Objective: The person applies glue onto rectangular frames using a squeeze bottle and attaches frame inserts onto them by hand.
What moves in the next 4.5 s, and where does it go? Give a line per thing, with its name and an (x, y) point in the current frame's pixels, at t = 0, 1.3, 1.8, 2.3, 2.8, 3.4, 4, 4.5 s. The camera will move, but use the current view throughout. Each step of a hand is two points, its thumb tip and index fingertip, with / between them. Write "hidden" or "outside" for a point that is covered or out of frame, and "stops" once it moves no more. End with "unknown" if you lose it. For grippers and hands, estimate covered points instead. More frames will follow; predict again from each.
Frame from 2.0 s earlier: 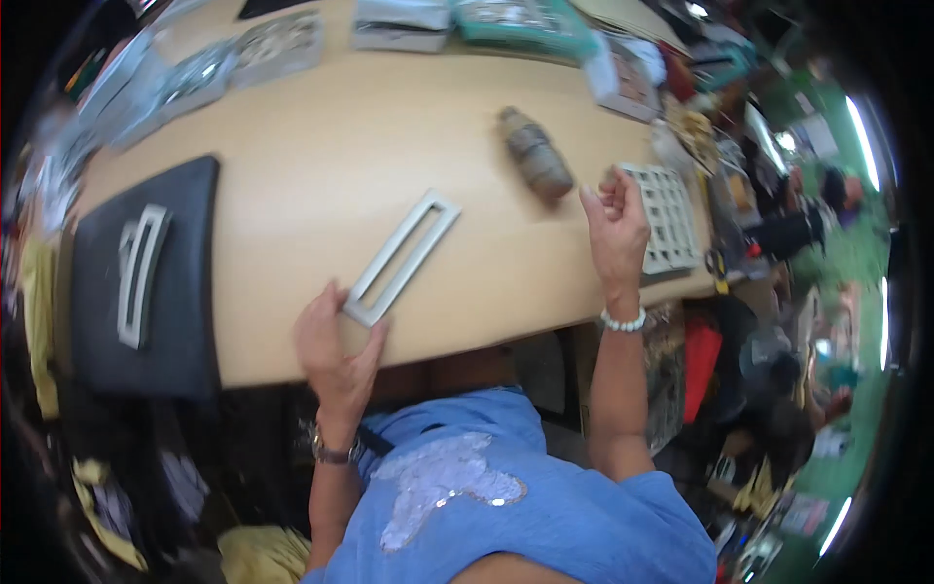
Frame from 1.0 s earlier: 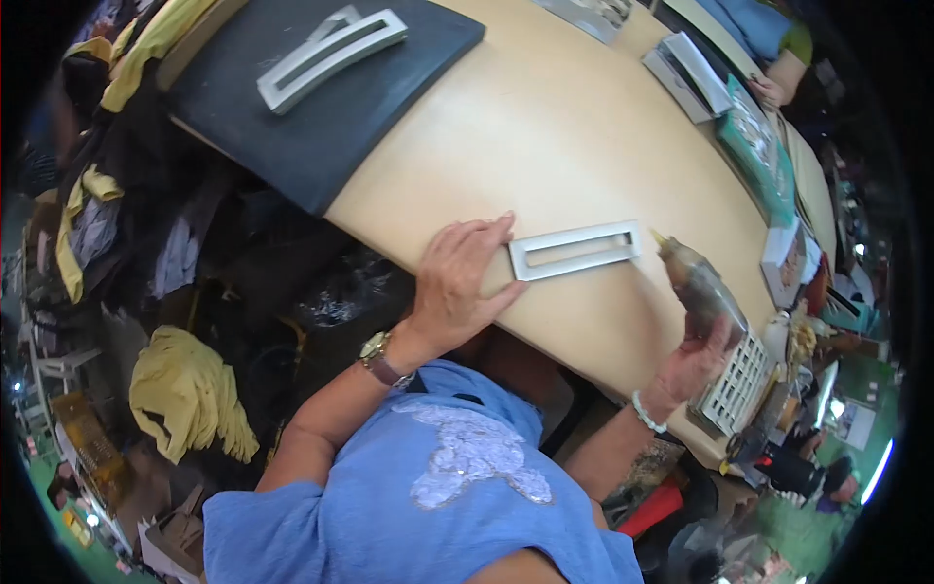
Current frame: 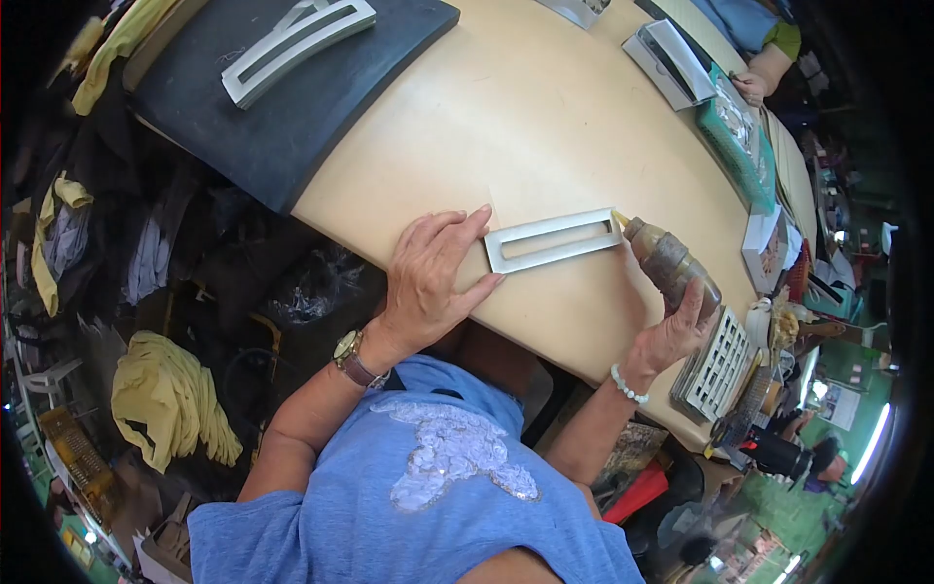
brown glue squeeze bottle with yellow nozzle: (671, 267) (650, 291) (663, 306) (662, 302) (571, 321) (672, 321) stops
left hand: (487, 273)/(486, 207) (491, 277)/(470, 190) (492, 275)/(484, 199) (490, 275)/(489, 200) (475, 257)/(482, 200) (487, 259)/(481, 208) (469, 377)/(466, 364) (485, 300)/(497, 282)
right hand: (693, 280)/(707, 278) (689, 326)/(670, 300) (691, 334)/(702, 326) (683, 320)/(692, 317) (594, 339)/(621, 325) (678, 345)/(673, 291) (679, 350)/(676, 300) (683, 353)/(673, 298)

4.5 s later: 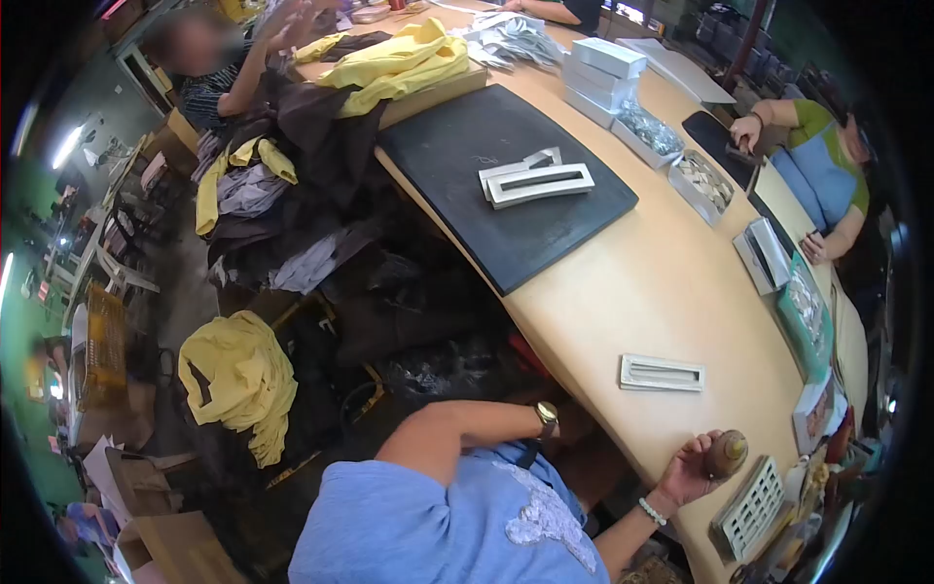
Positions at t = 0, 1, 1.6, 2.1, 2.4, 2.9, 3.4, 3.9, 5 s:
brown glue squeeze bottle with yellow nozzle: (725, 454) (736, 371) stops
silver rectangular slotted frame: (661, 374) (666, 379) (681, 386) (679, 383) (676, 382) (682, 378) (736, 405) (775, 489) (788, 459)
left hand: (583, 427)/(596, 417) (627, 392)/(642, 350) stops
right hand: (730, 471)/(731, 432) (725, 383)/(726, 382) (728, 388)/(726, 387) (717, 399)/(718, 388) (709, 397)/(713, 389) (714, 391)/(722, 383) (773, 420)/(773, 411) (797, 507)/(798, 502) (718, 394)/(751, 384)

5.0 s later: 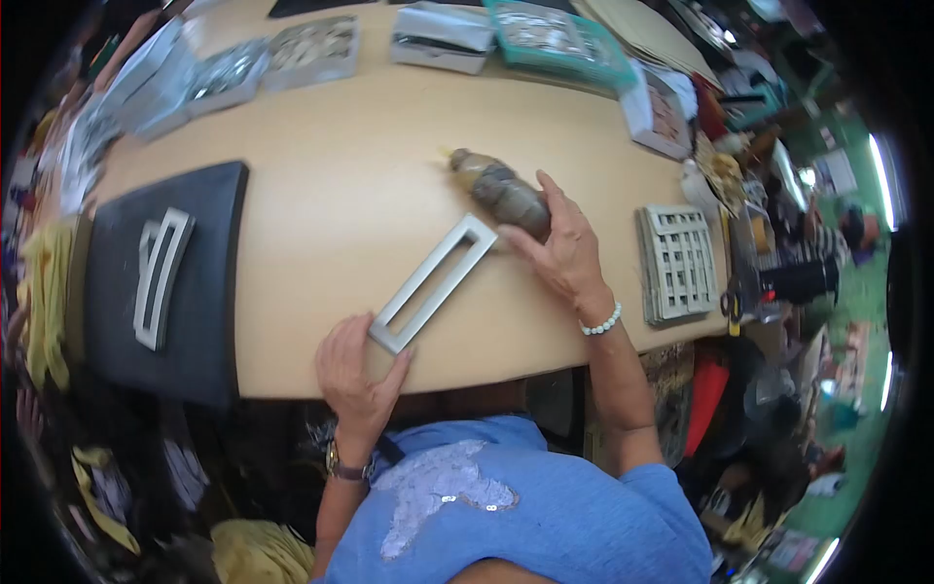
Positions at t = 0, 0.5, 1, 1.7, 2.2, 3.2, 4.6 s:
brown glue squeeze bottle with yellow nozzle: (499, 193) (560, 229) (544, 233) (544, 233) (497, 293) (571, 257) (490, 159)
left hand: (400, 351)/(367, 315) (393, 354)/(353, 315) (392, 355)/(346, 314) (393, 353)/(352, 312) (391, 352)/(347, 312) (393, 352)/(343, 307) (384, 346)/(350, 309)
right hand: (511, 230)/(544, 180) (601, 240)/(616, 212) (575, 233)/(594, 219) (565, 235)/(590, 221) (513, 298)/(545, 271) (598, 263)/(606, 248) (484, 227)/(486, 227)

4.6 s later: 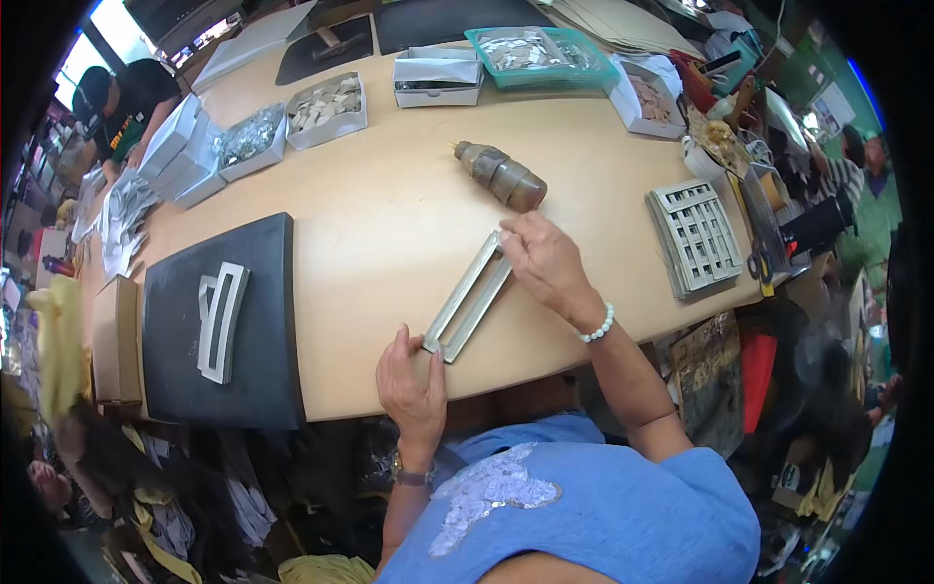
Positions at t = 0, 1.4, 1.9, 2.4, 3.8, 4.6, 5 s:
brown glue squeeze bottle with yellow nozzle: (501, 175) (501, 175) (501, 175) (539, 172) (550, 247) (564, 281) (582, 253)
silver rectangular slotted frame: (470, 295) (701, 228) hidden hidden hidden hidden hidden
right hand: (506, 236)/(508, 236) (738, 207)/(732, 213) (675, 176)/(676, 164) (541, 201)/(570, 157) (573, 234)/(582, 226) (600, 269)/(591, 256) (609, 247)/(614, 238)

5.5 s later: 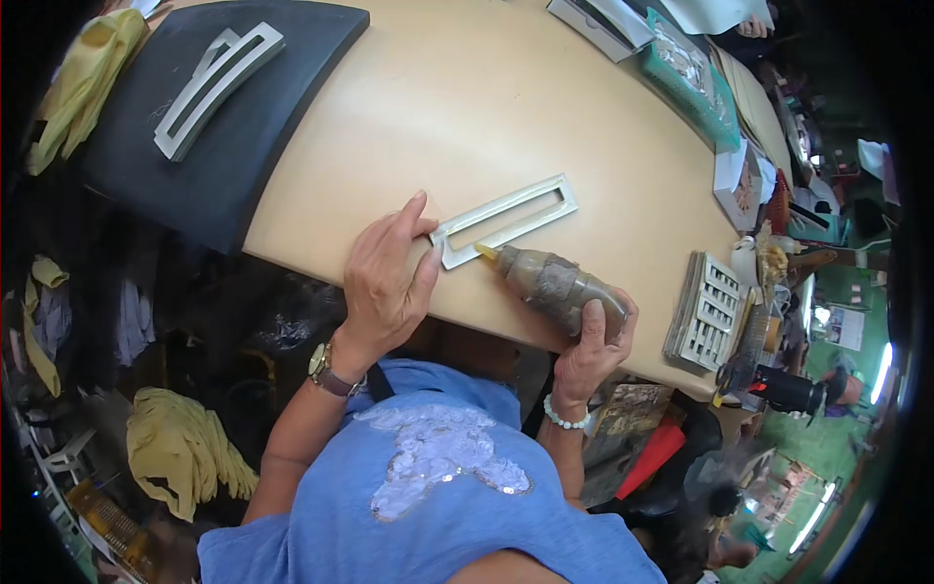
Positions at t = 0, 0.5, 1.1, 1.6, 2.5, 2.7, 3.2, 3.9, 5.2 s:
brown glue squeeze bottle with yellow nozzle: (562, 289) (647, 211) (637, 175) (637, 175) (637, 175) (637, 175) (647, 179) (639, 231) (595, 246)
silver rectangular slotted frame: (504, 220) (507, 218) (497, 210) (663, 284) (686, 343) (686, 343) hidden hidden hidden
left hand: (434, 251)/(420, 191) (431, 249)/(422, 195) (431, 252)/(422, 200) (433, 252)/(427, 200) (428, 252)/(429, 206) (431, 251)/(430, 206) (448, 270)/(431, 202) stops
right hand: (590, 300)/(609, 288) (671, 244)/(663, 223) (587, 193)/(586, 180) (741, 309)/(737, 296) (730, 362)/(732, 353) (753, 346)/(764, 345) (648, 200)/(682, 189) (667, 244)/(675, 242) (619, 247)/(636, 247)

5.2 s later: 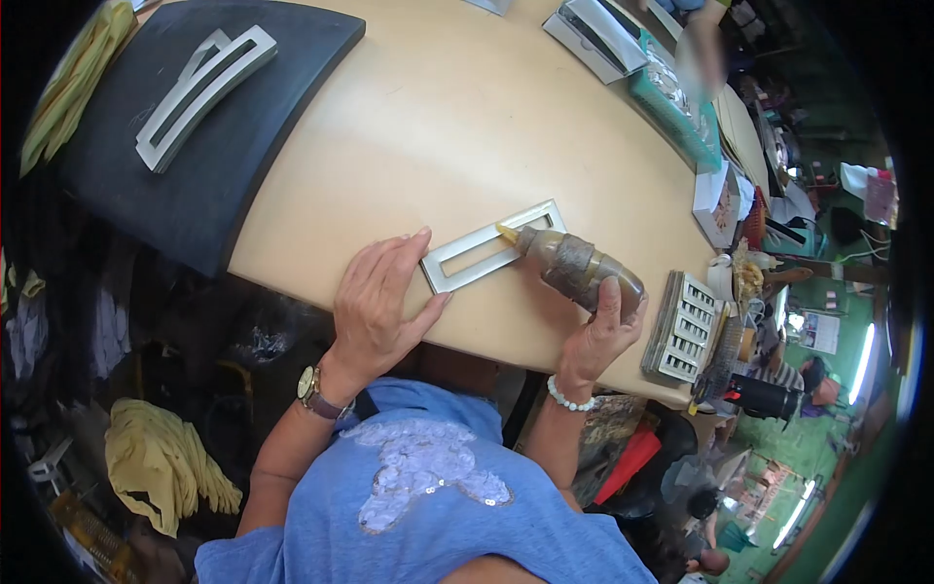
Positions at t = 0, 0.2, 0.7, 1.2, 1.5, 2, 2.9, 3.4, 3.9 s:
brown glue squeeze bottle with yellow nozzle: (581, 272) (540, 287) (601, 283) (626, 283) (647, 285) (638, 284) (631, 285) (623, 286) (615, 285)
silver rectangular slotted frame: (493, 245) (493, 245) (546, 218) (571, 212) (588, 214) (595, 207) (516, 248) (497, 250) (476, 240)
left hand: (435, 292)/(425, 228) (437, 293)/(424, 224) (438, 292)/(409, 215) (469, 279)/(475, 203) (534, 248)/(551, 206) (543, 232)/(550, 200) (443, 245)/(449, 242) (416, 276)/(412, 234) (403, 275)/(389, 223)
right hand: (606, 275)/(621, 273) (564, 295)/(589, 289) (651, 302)/(637, 281) (674, 304)/(656, 285) (679, 307)/(642, 277) (672, 312)/(644, 283) (668, 313)/(637, 282) (663, 320)/(649, 298) (656, 315)/(643, 296)

